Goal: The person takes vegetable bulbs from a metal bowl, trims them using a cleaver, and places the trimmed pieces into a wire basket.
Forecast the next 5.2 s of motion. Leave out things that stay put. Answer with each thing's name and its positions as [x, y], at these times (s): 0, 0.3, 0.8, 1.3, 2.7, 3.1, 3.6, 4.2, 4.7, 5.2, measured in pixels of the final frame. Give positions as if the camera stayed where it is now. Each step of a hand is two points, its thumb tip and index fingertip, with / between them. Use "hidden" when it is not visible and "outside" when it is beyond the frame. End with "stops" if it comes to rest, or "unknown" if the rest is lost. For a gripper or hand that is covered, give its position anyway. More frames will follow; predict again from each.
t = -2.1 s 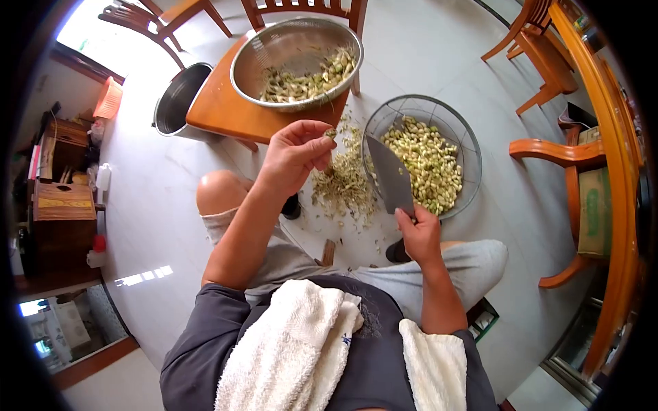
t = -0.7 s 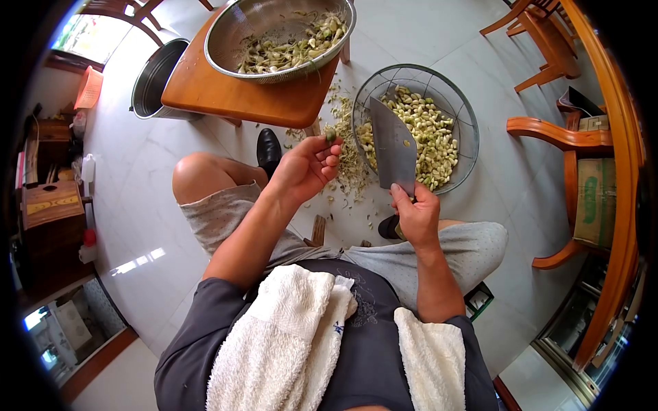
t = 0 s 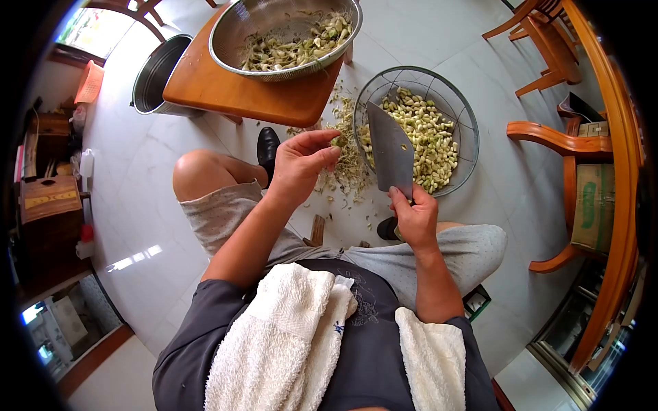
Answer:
steel cleaver: [392, 152] [388, 155] [386, 154] [399, 153] [358, 172] [355, 173] [375, 158] [355, 173] [352, 172] [371, 164]
pale vegetable bulb: hidden hidden hidden [307, 8] hidden hidden [341, 156] hidden hidden [334, 151]
left hand: [336, 151]/[337, 134] [337, 154]/[337, 137] [339, 162]/[338, 140] [300, 7]/outside [346, 161]/[348, 159] [343, 163]/[344, 163] [333, 155]/[340, 155] [344, 164]/[345, 165] [337, 168]/[343, 165] [333, 150]/[338, 146]
right hand: [394, 190]/[392, 188] [390, 192]/[389, 190] [390, 193]/[391, 188] [402, 189]/[402, 188] [393, 206]/[394, 185] [392, 206]/[391, 183] [394, 196]/[393, 184] [390, 207]/[391, 185] [390, 201]/[389, 185] [390, 199]/[390, 188]

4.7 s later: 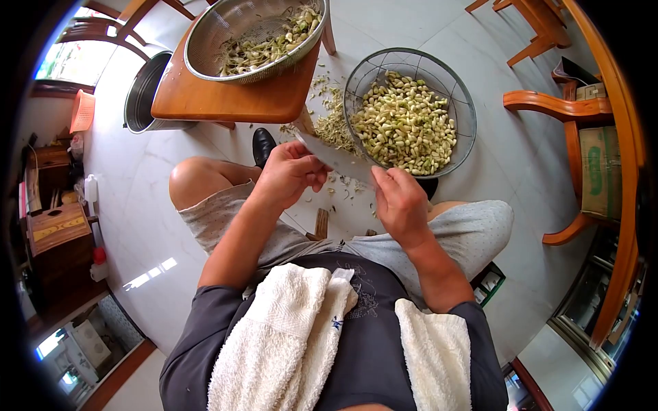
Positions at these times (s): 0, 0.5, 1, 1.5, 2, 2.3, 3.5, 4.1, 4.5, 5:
steel cleaver: [338, 160] [358, 149] [363, 146] [350, 153] [349, 190] [349, 194] [360, 159] [340, 150] [344, 156] [359, 147]
pale vegetable bulb: hidden hidden hidden hidden hidden hidden [253, 56] [318, 154] [323, 152] [312, 135]
left hand: [321, 158]/[327, 154] [313, 141]/[318, 136] [313, 137]/[309, 131] [324, 144]/[317, 139] [392, 112]/[388, 101] [370, 44]/[376, 40] [243, 59]/[254, 55] [318, 145]/[318, 147] [316, 151]/[319, 154] [303, 140]/[310, 134]
right hand: [381, 185]/[377, 168] [382, 183]/[381, 171] [384, 183]/[383, 172] [378, 186]/[376, 176] [375, 205]/[376, 205] [374, 211]/[378, 211] [383, 187]/[389, 189] [378, 183]/[375, 168] [375, 188]/[375, 181] [379, 184]/[381, 180]

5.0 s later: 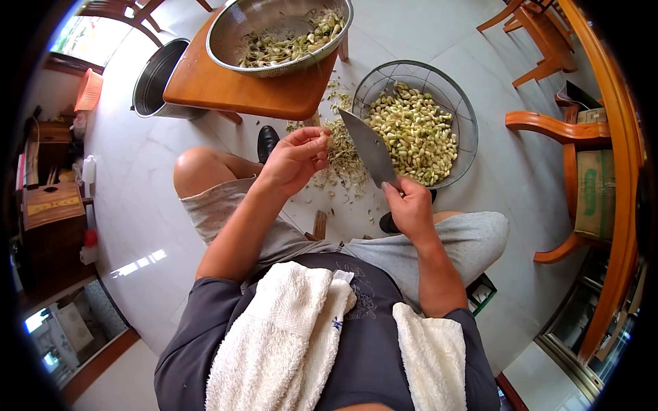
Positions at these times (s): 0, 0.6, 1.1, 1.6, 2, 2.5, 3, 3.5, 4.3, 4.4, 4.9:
steel cleaver: [370, 150] [365, 154] [359, 153] [358, 173] [360, 174] [350, 187] [345, 191] [346, 185] [358, 156] [350, 166] [348, 167]
pale vegetable bulb: [327, 134] [344, 142] [343, 143] [339, 143] [344, 131] hidden hidden hidden hidden hidden hidden
pale vegetable bulb: hidden hidden hidden hidden hidden hidden hidden [290, 16] [332, 139] [338, 141] [344, 145]
left hand: [319, 138]/[326, 132] [336, 142]/[336, 141] [338, 144]/[336, 142] [334, 147]/[333, 139] [342, 132]/[341, 129] [430, 100]/[428, 97] [318, 40]/[309, 39] [292, 21]/[292, 16] [326, 138]/[325, 129] [330, 148]/[329, 137] [336, 152]/[335, 139]
right hand: [386, 187]/[388, 184] [386, 187]/[386, 176] [385, 187]/[384, 177] [380, 200]/[384, 201] [381, 200]/[385, 201] [375, 210]/[379, 211] [370, 212]/[373, 211] [374, 208]/[376, 208] [394, 194]/[393, 173] stops

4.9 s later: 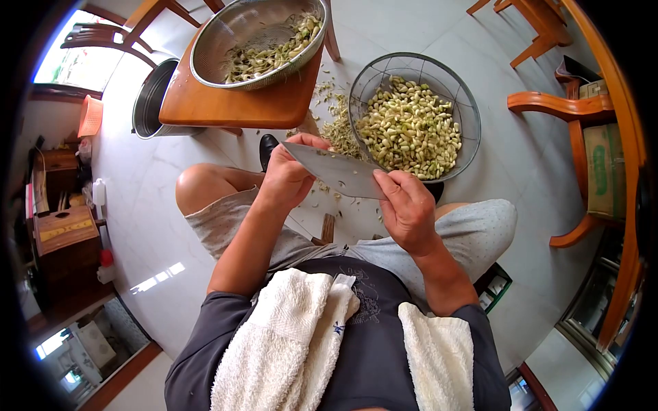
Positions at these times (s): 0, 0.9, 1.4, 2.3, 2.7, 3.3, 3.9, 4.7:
steel cleaver: [337, 172] [362, 155] [369, 148] [340, 165] [337, 169] [359, 190] [350, 192] [342, 197]
pale vegetable bulb: [331, 150] [317, 155] [318, 152] hidden hidden hidden hidden hidden
left hand: [324, 158]/[321, 145] [308, 155]/[315, 142] [310, 144]/[320, 132] [322, 153]/[319, 150] [321, 157]/[318, 157] [419, 117]/[415, 114] [295, 20]/[291, 22] [261, 32]/[258, 34]
right hand: [384, 196]/[379, 173] [388, 187]/[387, 177] [389, 185]/[388, 175] [384, 191]/[379, 176] [378, 191]/[373, 181] [378, 205]/[380, 204] [377, 208]/[376, 207] [373, 213]/[373, 213]

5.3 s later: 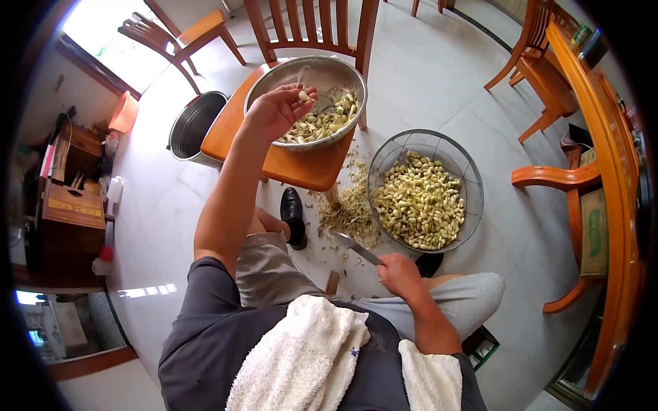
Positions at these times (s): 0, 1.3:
steel cleaver: [357, 248] [378, 210]
pale bulb with thin stem: [304, 96] [351, 189]
left hand: [293, 89]/[301, 85] [349, 189]/[345, 185]
right hand: [381, 266]/[380, 266] [394, 242]/[394, 233]

